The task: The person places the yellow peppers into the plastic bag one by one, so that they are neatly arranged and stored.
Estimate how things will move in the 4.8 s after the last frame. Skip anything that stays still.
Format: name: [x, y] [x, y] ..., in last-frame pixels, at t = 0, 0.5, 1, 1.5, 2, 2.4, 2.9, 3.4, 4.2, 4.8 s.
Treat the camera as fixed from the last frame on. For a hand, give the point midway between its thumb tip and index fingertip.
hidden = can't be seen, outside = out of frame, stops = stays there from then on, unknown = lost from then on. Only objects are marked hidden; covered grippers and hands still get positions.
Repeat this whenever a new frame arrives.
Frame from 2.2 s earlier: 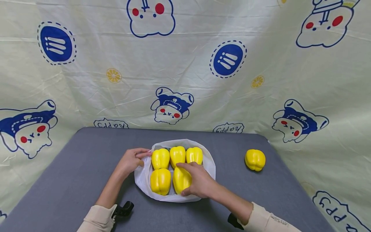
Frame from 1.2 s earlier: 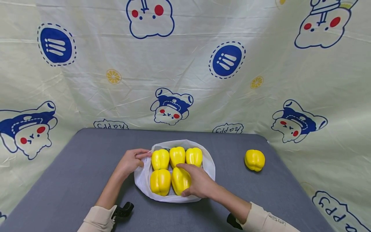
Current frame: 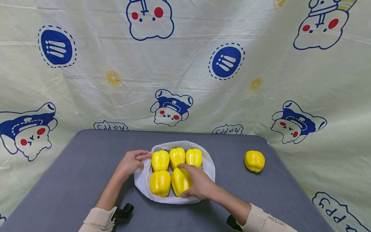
right hand: [186, 179] [186, 180] [186, 179] [191, 171] [200, 164] [209, 160] [222, 157] [234, 154] [250, 153] [256, 156]

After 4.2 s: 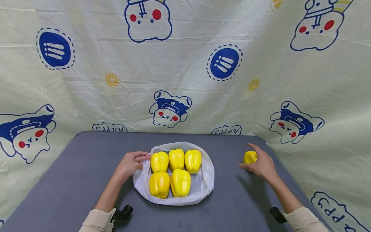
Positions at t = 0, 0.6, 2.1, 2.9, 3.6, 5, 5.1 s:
yellow bell pepper: [253, 162] [253, 162] [253, 162] [253, 162] [253, 162] [243, 160] [241, 160]

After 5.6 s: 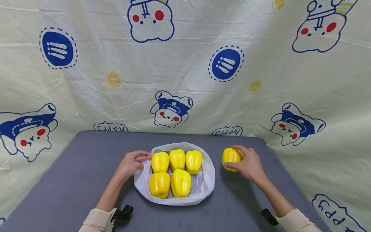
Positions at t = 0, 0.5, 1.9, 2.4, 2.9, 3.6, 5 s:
yellow bell pepper: [232, 159] [222, 159] [202, 171] [201, 176] [201, 180] [200, 183] [199, 183]
right hand: [234, 154] [225, 154] [204, 168] [204, 172] [202, 177] [201, 181] [199, 182]

